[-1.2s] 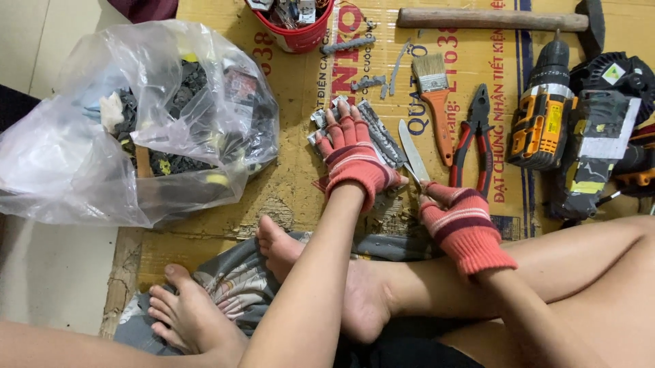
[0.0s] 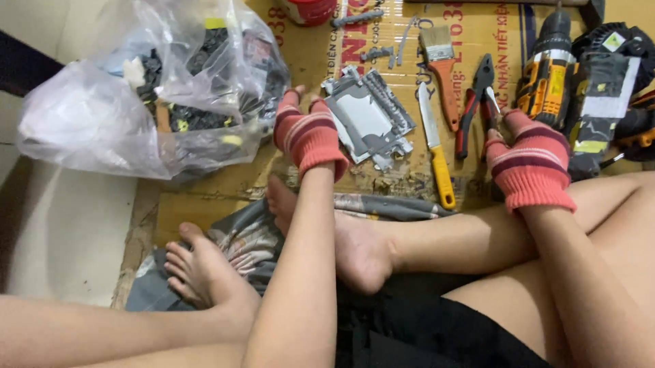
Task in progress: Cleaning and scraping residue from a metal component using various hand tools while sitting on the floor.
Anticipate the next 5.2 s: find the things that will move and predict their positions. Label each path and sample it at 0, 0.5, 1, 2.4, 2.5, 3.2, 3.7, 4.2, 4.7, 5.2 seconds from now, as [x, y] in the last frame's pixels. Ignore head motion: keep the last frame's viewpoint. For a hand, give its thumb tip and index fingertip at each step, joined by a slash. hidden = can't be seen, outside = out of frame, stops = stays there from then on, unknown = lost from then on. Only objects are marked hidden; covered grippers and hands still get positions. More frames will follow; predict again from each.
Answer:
gray metal plate component: [366, 117] [369, 109] [370, 97] [365, 104] [365, 103] [365, 100] [351, 96] [356, 106] [360, 103] [351, 96]
small thin screwdriver: [494, 105] [404, 150] hidden [379, 150] [377, 148] [374, 141] hidden hidden hidden hidden
left hand: [313, 102]/[304, 89] [373, 149]/[332, 79] [375, 146]/[335, 82] [365, 148]/[325, 86] [365, 148]/[325, 87] [365, 148]/[327, 88] [359, 148]/[326, 91] stops
right hand: [497, 139]/[506, 117] [418, 176]/[409, 160] [384, 139]/[376, 130] [389, 174]/[385, 163] [390, 172]/[383, 163] [385, 152]/[381, 145] [360, 118]/[354, 109] [369, 122]/[368, 112] [399, 174]/[388, 163] [354, 114]/[353, 109]

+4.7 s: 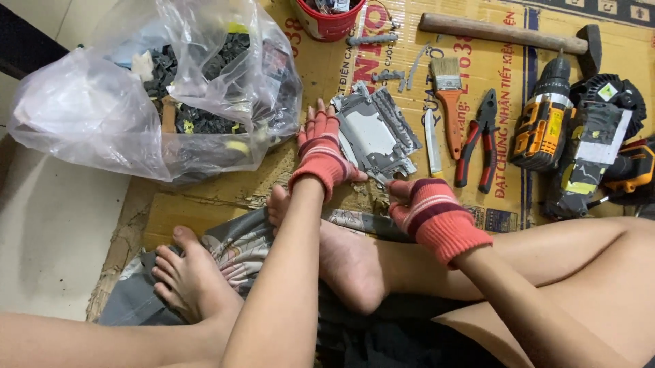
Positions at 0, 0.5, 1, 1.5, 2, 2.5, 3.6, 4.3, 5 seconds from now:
gray metal plate component: [372, 133] [363, 126] [368, 130] [359, 129] [367, 141] [391, 133] [394, 132] [367, 142] [379, 111]
small thin screwdriver: hidden hidden [370, 152] [377, 142] [383, 132] [458, 135] [428, 160] [453, 144] [481, 126]
left hand: [368, 176]/[332, 107] [363, 174]/[334, 109] [366, 177]/[333, 109] [363, 177]/[331, 111] [369, 182]/[335, 112] [376, 167]/[375, 144] [334, 135]/[323, 102] [360, 141]/[312, 109] [359, 69]/[349, 37]
right hand: [400, 207]/[389, 194] [364, 143]/[362, 136] [389, 173]/[378, 158] [373, 152]/[360, 139] [394, 143]/[381, 134] [467, 160]/[465, 148] [437, 178]/[429, 152] [378, 136]/[373, 120] [491, 160]/[485, 139]

